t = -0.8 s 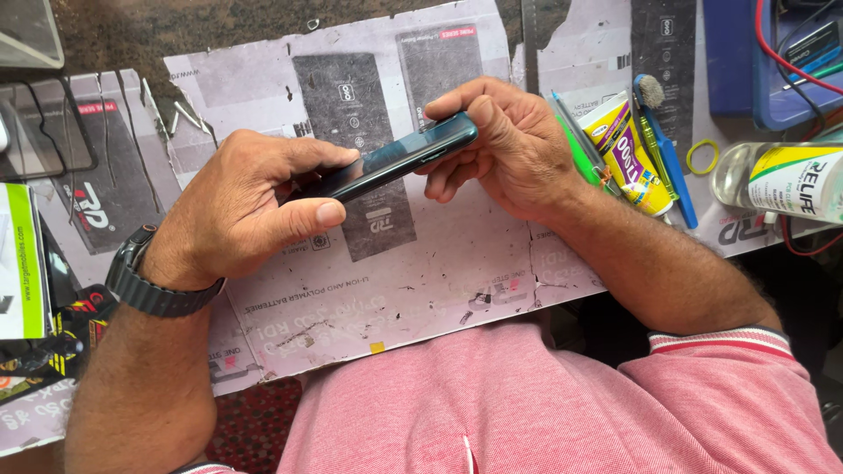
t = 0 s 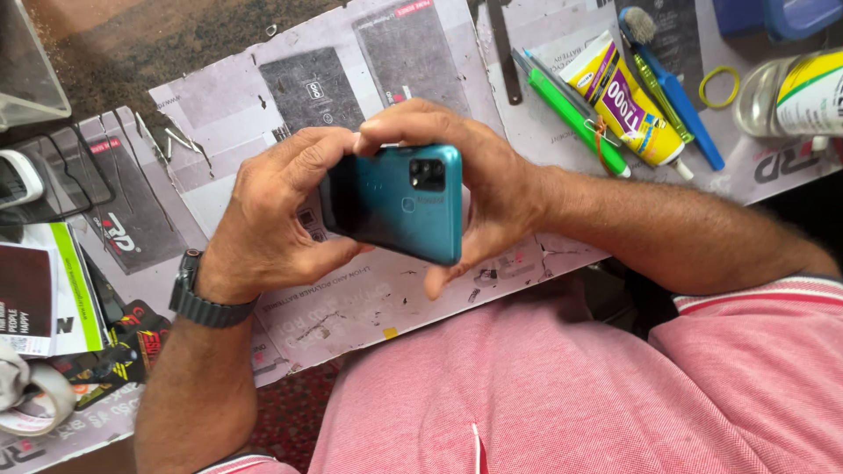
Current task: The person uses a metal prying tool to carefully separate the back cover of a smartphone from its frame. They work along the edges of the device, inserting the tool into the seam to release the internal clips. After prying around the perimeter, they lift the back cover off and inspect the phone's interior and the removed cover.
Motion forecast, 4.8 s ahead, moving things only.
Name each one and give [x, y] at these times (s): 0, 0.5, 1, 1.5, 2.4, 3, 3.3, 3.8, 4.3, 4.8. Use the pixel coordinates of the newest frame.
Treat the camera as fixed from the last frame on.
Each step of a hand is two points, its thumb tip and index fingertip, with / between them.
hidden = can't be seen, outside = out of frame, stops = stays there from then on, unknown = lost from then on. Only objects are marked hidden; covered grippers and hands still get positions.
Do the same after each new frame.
teal smartphone: [391, 203] [395, 209] [396, 209] [393, 138] [363, 96] [379, 101] [386, 108] [383, 101] [336, 168] [372, 183]
left hand: [372, 238]/[362, 141] [381, 239]/[379, 143] [387, 245]/[386, 150] [356, 223]/[372, 149] [307, 175]/[286, 118] [318, 180]/[296, 149] [328, 186]/[310, 155] [325, 194]/[306, 158] [265, 175]/[259, 140] [302, 219]/[249, 188]
right hand: [435, 293]/[378, 130] [423, 299]/[383, 153] [422, 295]/[389, 159] [438, 142]/[428, 88] [428, 68]/[427, 51] [430, 98]/[434, 59] [426, 100]/[426, 40] [416, 112]/[425, 21] [386, 197]/[321, 119] [413, 248]/[338, 136]

